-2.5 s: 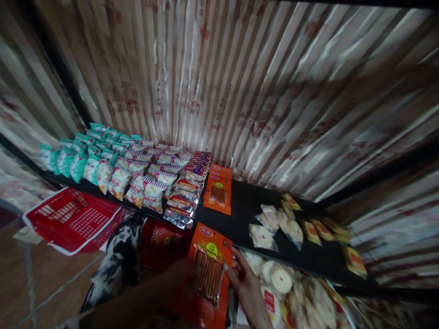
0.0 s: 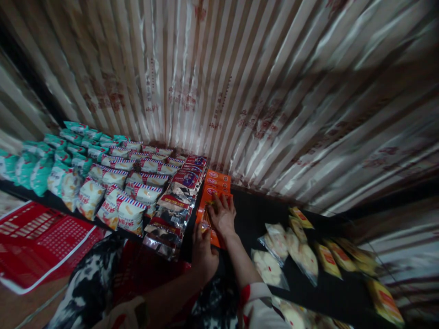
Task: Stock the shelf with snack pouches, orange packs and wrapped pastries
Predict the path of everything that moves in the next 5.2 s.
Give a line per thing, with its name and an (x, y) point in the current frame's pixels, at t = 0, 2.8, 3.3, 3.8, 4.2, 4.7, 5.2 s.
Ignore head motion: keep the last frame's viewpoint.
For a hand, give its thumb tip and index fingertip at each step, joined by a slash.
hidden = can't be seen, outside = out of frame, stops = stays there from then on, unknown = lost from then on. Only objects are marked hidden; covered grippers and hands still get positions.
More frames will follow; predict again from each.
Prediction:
orange snack stick pack: hidden hidden (152, 296) outside outside (212, 254) (213, 231)

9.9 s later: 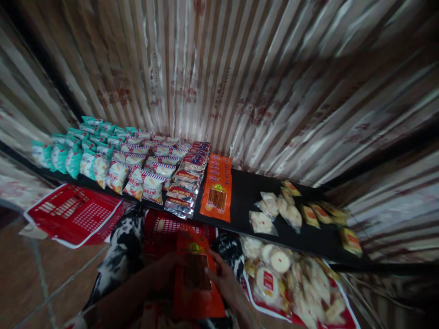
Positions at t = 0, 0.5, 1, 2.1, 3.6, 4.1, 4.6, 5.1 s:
orange snack stick pack: (196, 274) (222, 245) (219, 212) (217, 210) (215, 204) stops
left hand: (188, 265)/(197, 264) (212, 242)/(210, 229) (212, 218)/(212, 207) (215, 220)/(208, 205) unknown
right hand: (205, 269)/(204, 251) (235, 244)/(232, 233) (229, 210)/(227, 202) (226, 208)/(227, 202) unknown

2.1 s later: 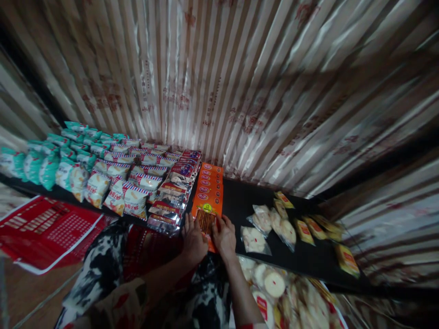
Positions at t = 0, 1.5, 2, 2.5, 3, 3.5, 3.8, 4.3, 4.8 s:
orange snack stick pack: hidden hidden hidden hidden (172, 278) (210, 302) (214, 292) (212, 256) (206, 234)

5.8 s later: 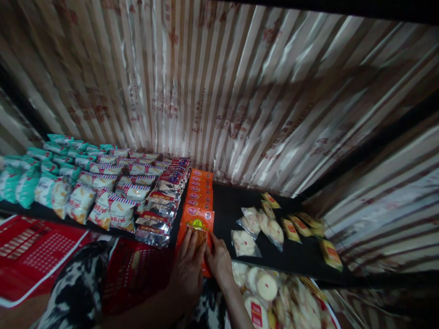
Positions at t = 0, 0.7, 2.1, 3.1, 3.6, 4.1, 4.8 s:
left hand: (200, 264)/(205, 244) (208, 229)/(208, 215) (206, 228)/(207, 212) (204, 227)/(207, 212) (204, 227)/(206, 212) (204, 227)/(206, 212) (208, 227)/(205, 216)
right hand: (209, 244)/(210, 233) (214, 236)/(209, 234) (212, 197)/(212, 198) (211, 196)/(212, 199) (212, 196)/(212, 197) (209, 197)/(209, 197) (195, 195)/(197, 189)

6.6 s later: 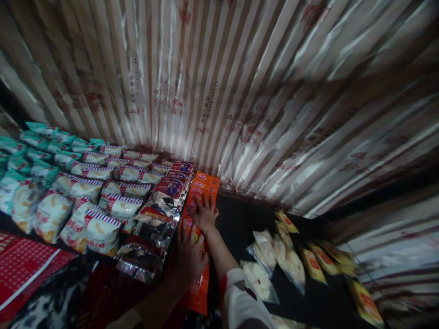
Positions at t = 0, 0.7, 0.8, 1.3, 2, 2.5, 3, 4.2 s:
orange snack stick pack: (193, 269) (192, 266) (191, 266) (189, 265) (187, 260) (183, 264) stops
left hand: (207, 250)/(205, 234) (204, 247)/(203, 233) (204, 247)/(203, 234) (201, 247)/(200, 234) (202, 247)/(199, 229) (217, 305)/(218, 277) outside unknown
right hand: (190, 206)/(195, 197) (187, 207)/(193, 197) (188, 206)/(193, 197) (188, 207)/(193, 196) (225, 232)/(222, 223) (248, 294)/(251, 280) (246, 294)/(252, 281) unknown

